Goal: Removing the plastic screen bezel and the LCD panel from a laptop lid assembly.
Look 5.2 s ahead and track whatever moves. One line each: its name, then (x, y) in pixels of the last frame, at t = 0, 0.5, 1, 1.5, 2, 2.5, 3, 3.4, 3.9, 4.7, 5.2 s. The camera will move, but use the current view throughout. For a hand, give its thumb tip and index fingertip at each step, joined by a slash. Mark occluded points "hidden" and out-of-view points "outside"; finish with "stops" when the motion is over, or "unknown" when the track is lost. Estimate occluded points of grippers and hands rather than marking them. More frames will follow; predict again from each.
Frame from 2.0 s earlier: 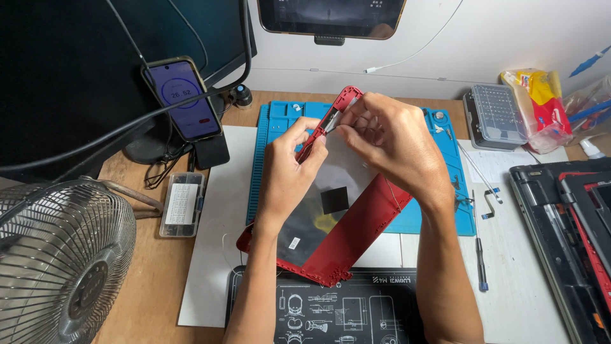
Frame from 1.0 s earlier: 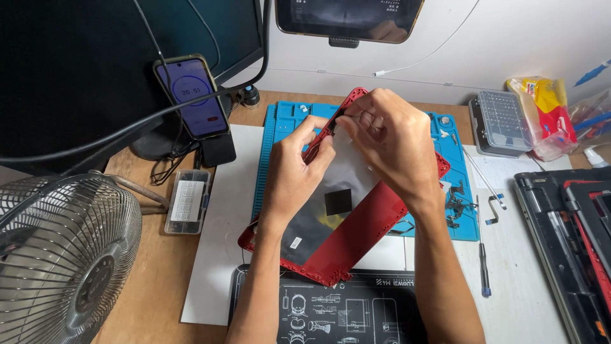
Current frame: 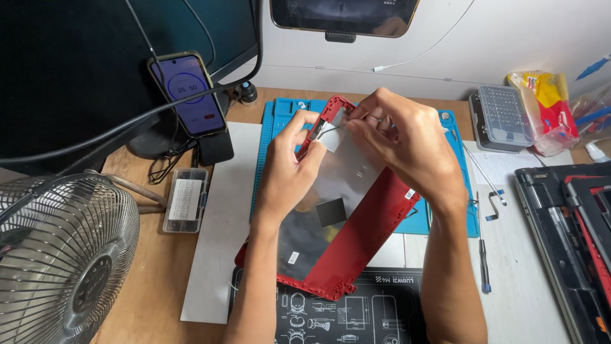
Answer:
red laptop lid cover with foil lining: (332, 204) (332, 210) (331, 212) (330, 212) (330, 213) (330, 213) (329, 215) (335, 218) (336, 218) (335, 219) (330, 222)
left hand: (316, 144)/(325, 137) (330, 142)/(330, 139) (327, 141)/(327, 148) (328, 136)/(322, 150) (318, 157)/(328, 148) (322, 145)/(330, 150) (327, 140)/(318, 155) (334, 141)/(332, 149) (329, 140)/(333, 139) (334, 134)/(342, 133) (325, 133)/(329, 144)
right hand: (349, 126)/(355, 123) (350, 132)/(353, 129) (344, 130)/(355, 128) (339, 136)/(349, 134) (341, 135)/(354, 133) (344, 134)/(354, 132) (337, 125)/(351, 122) (358, 137)/(361, 125) (359, 134)/(362, 136) (348, 128)/(351, 126) (343, 136)/(352, 140)

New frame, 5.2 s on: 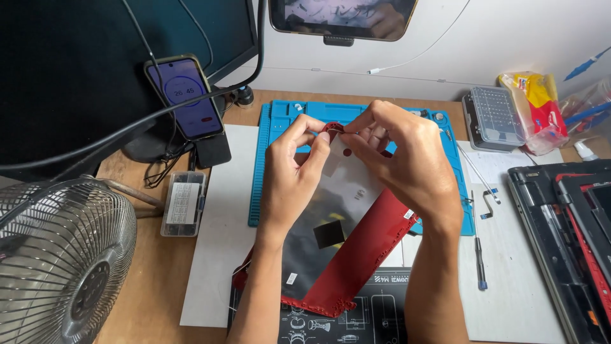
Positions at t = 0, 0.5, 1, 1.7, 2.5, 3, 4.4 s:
red laptop lid cover with foil lining: (331, 223) (359, 214) (371, 209) (372, 202) (373, 203) (375, 204) (378, 207)
thin display cable: (340, 132) (355, 129) (356, 129) (342, 138) (341, 143) (341, 139) (346, 133)
left hand: (325, 134)/(330, 145) (316, 132)/(314, 148) (319, 138)/(320, 142) (319, 136)/(333, 124) (319, 138)/(326, 144) (326, 134)/(330, 143) (330, 136)/(334, 143)
right hand: (343, 137)/(352, 141) (358, 137)/(366, 138) (363, 139)/(354, 127) (348, 147)/(338, 140) (343, 153)/(339, 141) (341, 148)/(342, 144) (350, 139)/(354, 134)

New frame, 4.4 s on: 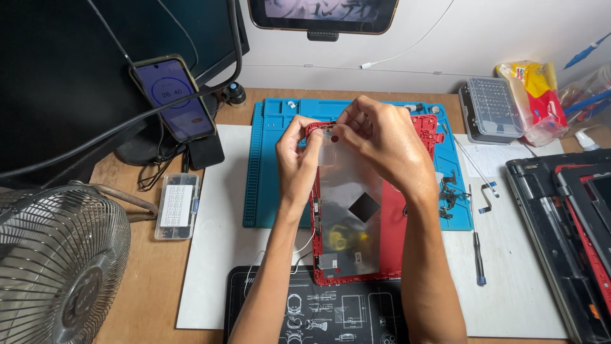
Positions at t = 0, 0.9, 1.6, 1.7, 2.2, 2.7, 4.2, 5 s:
thin display cable: (333, 127) (334, 127) (336, 143) (336, 143) (334, 141) (331, 140) (317, 136) (339, 143)
left hand: (317, 131)/(322, 138) (320, 129)/(324, 135) (310, 135)/(313, 135) (308, 135)/(313, 134) (304, 133)/(314, 128) (304, 131)/(313, 128) (308, 124)/(320, 126) (305, 127)/(319, 125)
right hand: (337, 134)/(341, 128) (340, 138)/(340, 129) (342, 151)/(338, 143) (339, 153)/(336, 144) (336, 150)/(336, 139) (335, 148)/(331, 140) (323, 141)/(320, 138) (342, 163)/(342, 149)

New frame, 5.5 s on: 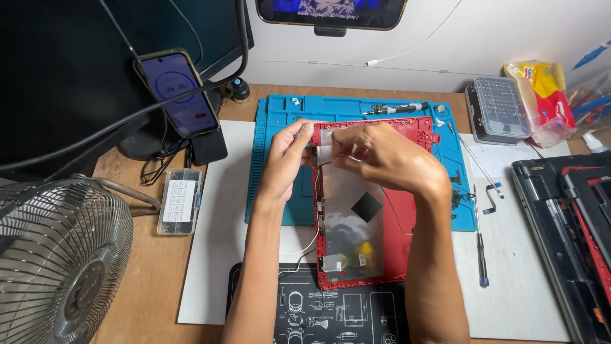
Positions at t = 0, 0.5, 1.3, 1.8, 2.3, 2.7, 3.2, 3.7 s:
red laptop lid cover with foil lining: (370, 202) (368, 200) (341, 184) stops
thin display cable: (353, 159) (350, 154) (342, 146) stops
left hand: (312, 126)/(326, 124) (307, 123)/(321, 120) (268, 106)/(292, 113) (268, 106)/(290, 113) (270, 107)/(292, 111) (271, 108)/(293, 115) (270, 108)/(294, 114) (270, 109)/(293, 119)
right hand: (331, 163)/(333, 164) (339, 149)/(345, 140) (336, 88)/(394, 15) (338, 86)/(391, 13) (337, 86)/(392, 12) (340, 86)/(394, 10) (345, 86)/(398, 11) (353, 87)/(372, 54)

